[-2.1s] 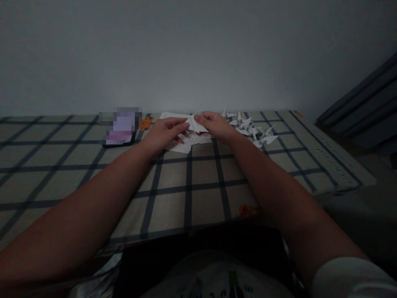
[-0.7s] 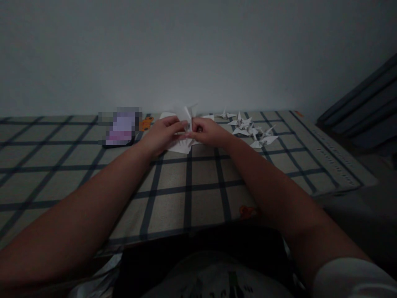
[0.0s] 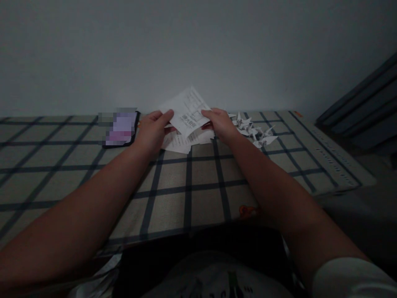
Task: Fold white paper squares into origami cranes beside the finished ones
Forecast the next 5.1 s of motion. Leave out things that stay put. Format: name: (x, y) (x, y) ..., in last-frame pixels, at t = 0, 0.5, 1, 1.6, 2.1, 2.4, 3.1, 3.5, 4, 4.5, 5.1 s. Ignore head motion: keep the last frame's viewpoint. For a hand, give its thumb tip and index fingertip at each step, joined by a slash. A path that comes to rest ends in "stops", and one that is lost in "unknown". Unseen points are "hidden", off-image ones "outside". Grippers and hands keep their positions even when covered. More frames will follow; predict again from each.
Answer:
white printed paper square: (187, 111) (186, 114) (179, 118) (188, 105) (189, 101) (188, 103) (186, 105) (186, 103) (184, 104) (189, 110) (192, 122)
left hand: (174, 111)/(170, 117) (168, 112)/(163, 103) (166, 110)/(166, 105) (177, 116)/(174, 115) (176, 114)/(170, 116) (176, 113)/(171, 114) (178, 119)/(165, 107) (175, 114)/(168, 108) (175, 111)/(174, 111) (180, 116)/(178, 114) (191, 132)/(189, 130)
right hand: (198, 110)/(199, 116) (200, 116)/(200, 106) (196, 122)/(194, 118) (198, 106)/(206, 111) (200, 102)/(208, 110) (200, 105)/(209, 110) (198, 109)/(208, 109) (200, 106)/(206, 100) (195, 110)/(197, 113) (193, 109)/(197, 112) (197, 110)/(199, 114)

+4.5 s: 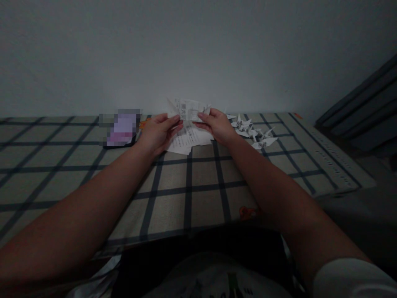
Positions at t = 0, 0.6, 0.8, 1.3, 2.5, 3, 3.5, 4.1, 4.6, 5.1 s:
white printed paper square: (190, 112) (193, 123) (192, 132) (187, 125) (188, 128) (188, 127) (193, 117) (187, 121) (188, 128) (188, 127)
left hand: (180, 118)/(179, 115) (192, 133)/(190, 132) (191, 130)/(189, 132) (186, 121)/(181, 129) (188, 126)/(180, 133) (188, 124)/(182, 131) (190, 128)/(191, 127) (186, 123)/(184, 125) (180, 122)/(183, 121) (187, 126)/(184, 117)
right hand: (194, 111)/(198, 113) (198, 112)/(200, 116) (193, 120)/(197, 122) (189, 121)/(194, 128) (192, 118)/(197, 125) (193, 113)/(198, 119) (198, 109)/(206, 115) (192, 120)/(194, 121) (196, 121)/(194, 120) (191, 125)/(191, 125)

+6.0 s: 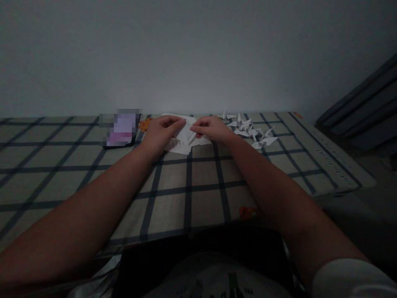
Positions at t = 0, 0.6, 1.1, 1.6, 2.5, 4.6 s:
white printed paper square: (187, 132) (187, 137) (184, 129) (190, 133) (188, 128) (187, 122)
left hand: (186, 123)/(184, 124) (186, 125)/(185, 126) (181, 118)/(180, 120) (187, 124)/(185, 126) (181, 121)/(179, 125) (171, 108)/(177, 117)
right hand: (189, 129)/(192, 131) (187, 127)/(190, 130) (192, 126)/(195, 129) (191, 123)/(196, 127) (193, 119)/(196, 124) (203, 119)/(207, 120)

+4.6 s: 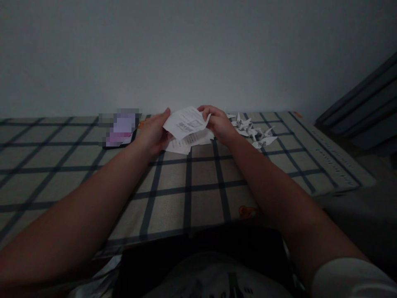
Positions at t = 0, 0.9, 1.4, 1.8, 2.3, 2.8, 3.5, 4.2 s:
white printed paper square: (186, 122) (184, 117) (186, 112) (187, 114) (186, 117) (184, 122) (185, 118) (181, 123)
left hand: (170, 108)/(177, 116) (175, 119)/(165, 101) (181, 118)/(180, 117) (181, 122)/(181, 121) (180, 127)/(182, 120) (184, 131)/(184, 124) (186, 125)/(184, 121) (186, 126)/(171, 98)
right hand: (203, 119)/(206, 119) (193, 124)/(193, 120) (195, 111)/(198, 113) (193, 122)/(193, 114) (200, 127)/(192, 124) (196, 127)/(187, 115) (192, 121)/(190, 104) (188, 123)/(190, 124)

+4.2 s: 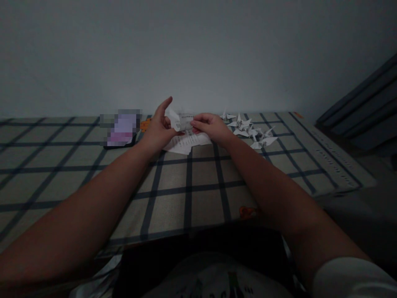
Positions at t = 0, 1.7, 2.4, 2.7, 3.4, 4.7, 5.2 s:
white printed paper square: (182, 123) (186, 132) (190, 126) (190, 125) (189, 131) (189, 125) (188, 118)
left hand: (186, 126)/(171, 99) (176, 120)/(177, 105) (181, 118)/(184, 112) (185, 126)/(184, 111) (186, 123)/(183, 123) (183, 119)/(183, 123) (181, 117)/(183, 122)
right hand: (189, 123)/(191, 125) (190, 125)/(190, 125) (192, 119)/(194, 118) (192, 119)/(193, 115) (190, 122)/(193, 124) (191, 119)/(192, 115) (200, 106)/(202, 104)

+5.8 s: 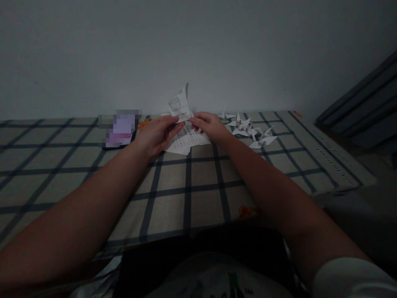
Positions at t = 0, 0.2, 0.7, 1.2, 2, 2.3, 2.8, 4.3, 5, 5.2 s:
white printed paper square: (181, 107) (180, 107) (175, 112) (182, 113) (183, 113) (184, 112) (184, 112) (187, 126) (191, 133) (191, 133)
left hand: (179, 119)/(178, 117) (183, 124)/(181, 122) (186, 125)/(184, 121) (182, 118)/(179, 122) (183, 120)/(179, 126) (179, 115)/(177, 122) (173, 113)/(175, 120) (182, 122)/(182, 123) (188, 125)/(188, 126) (189, 126)/(190, 128)
right hand: (185, 117)/(192, 126) (186, 119)/(191, 123) (185, 122)/(189, 124) (188, 118)/(196, 124) (186, 118)/(196, 125) (187, 117)/(197, 125) (187, 119)/(195, 128) (190, 122)/(185, 114) (191, 123)/(187, 119) (190, 125)/(188, 121)

